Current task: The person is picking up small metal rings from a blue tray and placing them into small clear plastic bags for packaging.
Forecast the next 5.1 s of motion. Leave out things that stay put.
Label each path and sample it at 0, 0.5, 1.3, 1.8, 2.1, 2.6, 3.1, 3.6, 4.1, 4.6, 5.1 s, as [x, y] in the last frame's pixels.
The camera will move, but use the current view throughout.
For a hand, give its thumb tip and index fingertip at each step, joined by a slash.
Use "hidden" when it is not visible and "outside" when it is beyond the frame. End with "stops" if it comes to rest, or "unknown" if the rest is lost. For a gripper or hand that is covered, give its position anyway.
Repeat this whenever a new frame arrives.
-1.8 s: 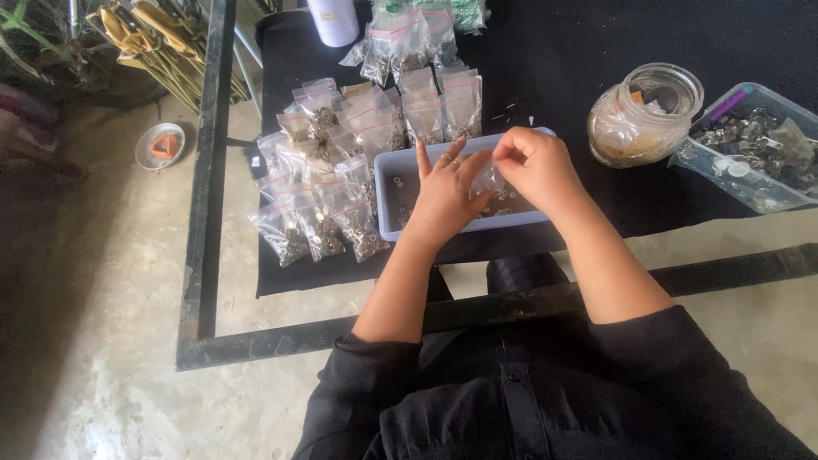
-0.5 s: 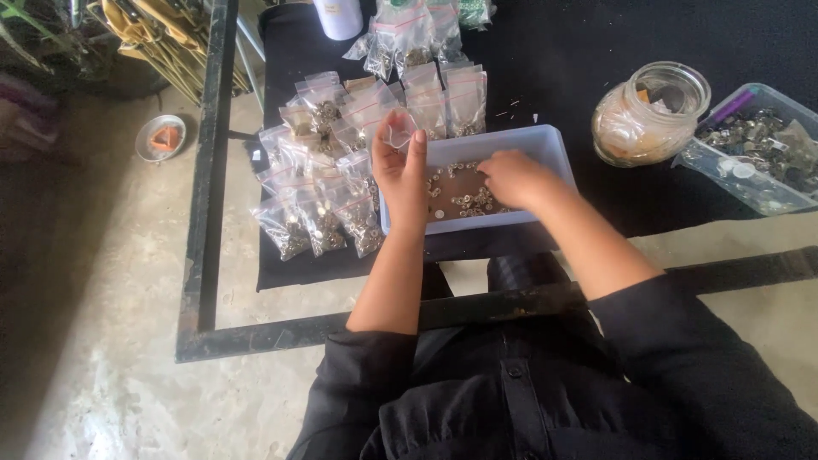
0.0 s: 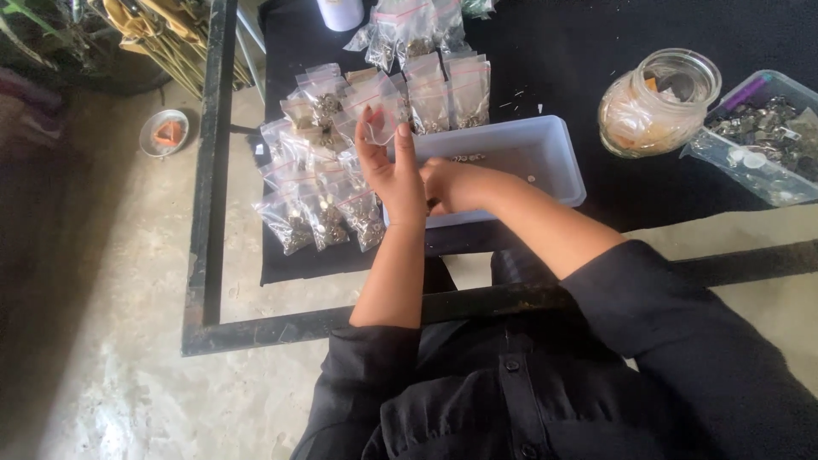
small clear zip bag: [381, 128] [394, 127] [408, 125] [465, 147] [477, 152] [476, 156] [430, 128] [417, 123] stops
small metal ring: hidden hidden hidden hidden [505, 141] [477, 144] hidden hidden hidden hidden hidden
left hand: [404, 130]/[365, 113] [417, 127]/[378, 107] [429, 129]/[391, 105] [489, 163]/[467, 127] [496, 176]/[478, 137] [500, 174]/[480, 137] [453, 135]/[424, 111] [440, 129]/[407, 106] [441, 129]/[410, 107] [441, 129]/[409, 107] [432, 127]/[408, 106]
right hand: [425, 217]/[428, 208] [512, 183]/[503, 163] [479, 212]/[464, 188] [504, 178]/[497, 171] [506, 142]/[497, 132] [489, 142]/[480, 141] [501, 167]/[492, 161] [449, 213]/[451, 195] [493, 211]/[497, 198] [468, 199]/[479, 205] [437, 195]/[434, 213]

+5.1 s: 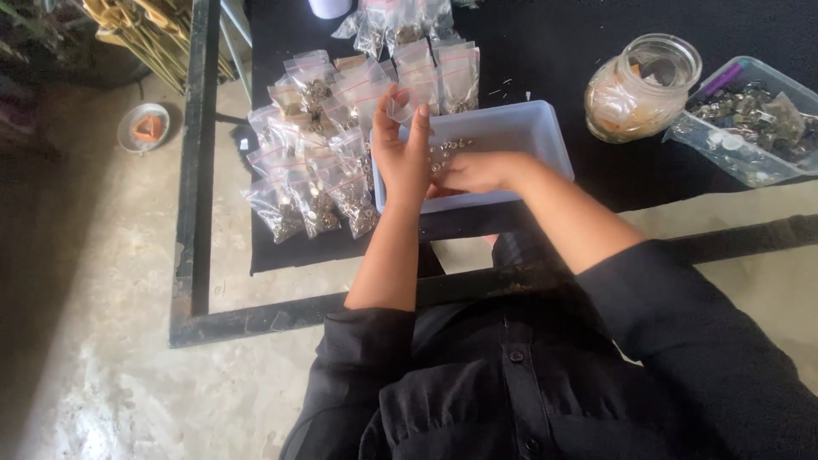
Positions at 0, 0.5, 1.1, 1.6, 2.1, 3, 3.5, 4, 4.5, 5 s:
small clear zip bag: [403, 109] [411, 110] [426, 114] [460, 133] [461, 136] [415, 113] [418, 113] [459, 135] [457, 134] [460, 139]
pinch of small metal rings: hidden hidden hidden hidden hidden hidden [471, 142] [467, 110] [464, 117] hidden
left hand: [421, 108]/[396, 89] [429, 115]/[400, 93] [448, 119]/[421, 96] [480, 154]/[462, 120] [480, 152]/[459, 119] [436, 116]/[407, 95] [442, 115]/[413, 96] [478, 147]/[460, 118] [476, 143]/[453, 115] [476, 149]/[460, 125]
right hand: [427, 179]/[423, 198] [467, 188]/[444, 161] [478, 163]/[466, 166] [481, 116]/[468, 106] [475, 120]/[459, 122] [459, 179]/[452, 167] [477, 150]/[469, 139] [468, 113]/[464, 105] [470, 115]/[462, 113] [459, 119]/[469, 122]

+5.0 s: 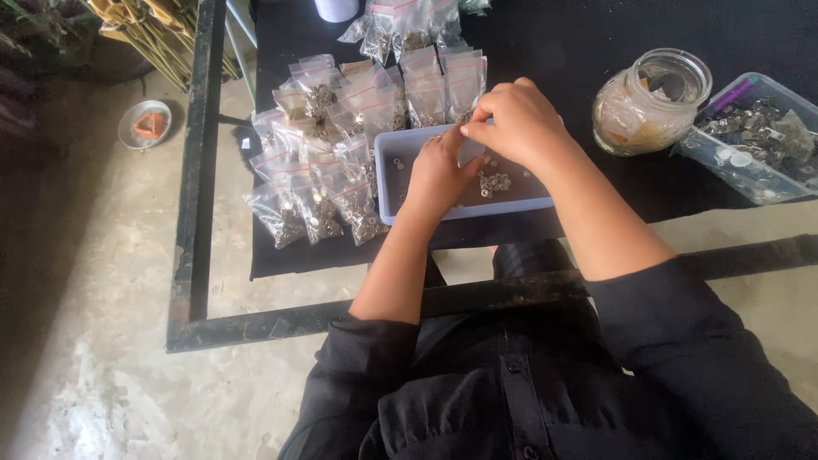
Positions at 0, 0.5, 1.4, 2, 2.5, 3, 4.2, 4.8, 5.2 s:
small clear zip bag: [468, 148] [467, 139] [441, 127] [464, 137] [452, 133] [452, 133] [462, 137] [455, 134] [447, 132]
left hand: [484, 159]/[467, 133] [481, 152]/[464, 121] [463, 130]/[434, 109] [480, 152]/[462, 121] [471, 142]/[449, 117] [470, 142]/[447, 118] [475, 149]/[452, 122] [470, 138]/[448, 119] [468, 138]/[449, 133]
right hand: [467, 129]/[477, 132] [487, 115]/[488, 119] [490, 195]/[491, 186] [481, 122]/[480, 119] [487, 198]/[488, 181] [472, 188]/[481, 177] [495, 141]/[487, 137] [482, 146]/[482, 136] [465, 153]/[461, 141]

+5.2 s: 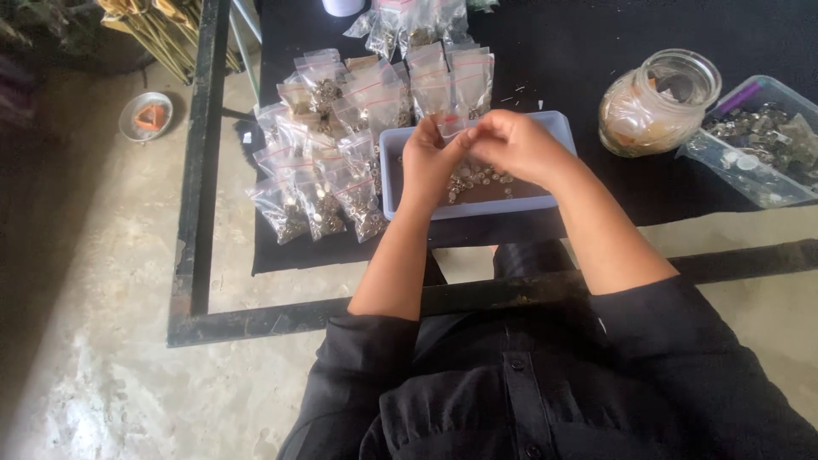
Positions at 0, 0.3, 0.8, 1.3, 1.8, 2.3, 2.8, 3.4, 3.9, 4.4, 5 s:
small clear zip bag: [454, 129] [464, 119] [478, 123] [480, 126] [481, 122] [466, 84] [428, 103] [438, 101] stops
small clear zip bag: hidden hidden hidden hidden hidden hidden hidden hidden hidden [687, 75] [497, 126]
left hand: [475, 135]/[455, 130] [474, 123]/[456, 113] [499, 147]/[490, 142] [498, 164]/[484, 169] [493, 146]/[489, 152] [504, 176]/[492, 187] [504, 179]/[500, 185] [504, 173]/[503, 180] [502, 179]/[502, 175] [495, 161]/[498, 154] [491, 143]/[489, 140]
right hand: [471, 150]/[468, 138] [476, 141]/[472, 139] [485, 114]/[483, 107] [476, 113]/[472, 110] [493, 128]/[491, 120] [454, 63]/[445, 57] [438, 103]/[434, 95] [665, 29]/[667, 43] [646, 71]/[668, 74] [742, 21]/[715, 19] [540, 98]/[536, 84]

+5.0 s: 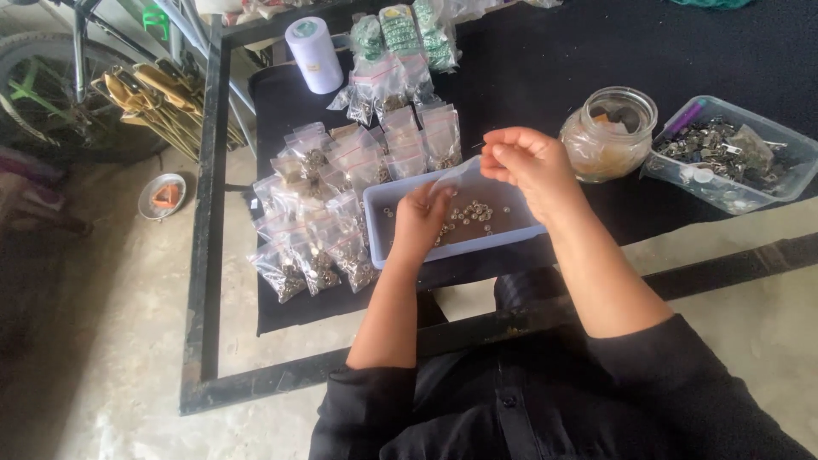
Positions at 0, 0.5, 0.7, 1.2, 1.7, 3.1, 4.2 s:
small clear zip bag: [460, 176] [462, 199] [471, 204] [462, 198] [463, 199] [479, 176] [468, 200]
left hand: [457, 192]/[456, 189] [469, 207]/[465, 203] [455, 192]/[456, 192] [450, 191]/[444, 192] [472, 195]/[457, 198] [429, 180]/[425, 167] [459, 208]/[457, 212]
right hand: [491, 149]/[486, 137] [464, 189]/[463, 185] [478, 172]/[475, 174] [479, 178]/[486, 159] [462, 174]/[467, 196] [500, 172]/[498, 170] [484, 198]/[482, 193]

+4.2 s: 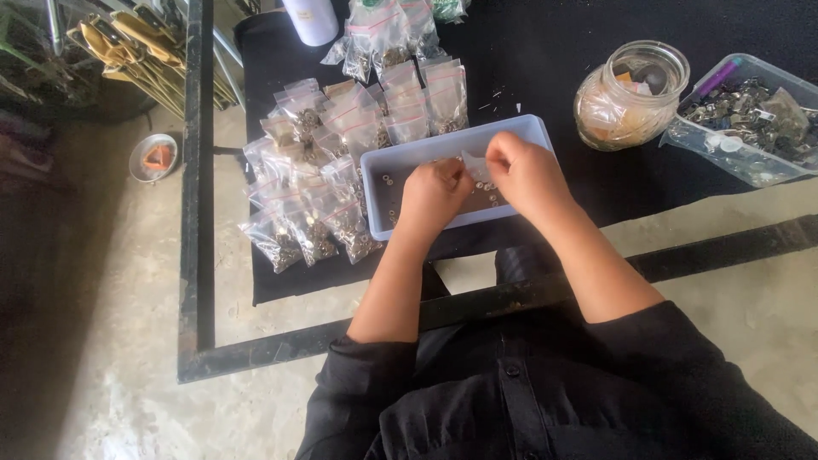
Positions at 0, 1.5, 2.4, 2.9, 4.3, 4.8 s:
small clear zip bag: [476, 167] [445, 146] [400, 138] [419, 145] [448, 155] [451, 159]
left hand: [465, 176]/[462, 180] [454, 152]/[432, 130] [419, 138]/[388, 123] [439, 147]/[410, 123] [476, 167]/[451, 140] [476, 169]/[459, 142]
right hand: [493, 165]/[491, 160] [494, 144]/[483, 135] [463, 190]/[462, 191] [471, 203]/[464, 193] [488, 153]/[479, 146] [466, 144]/[456, 146]

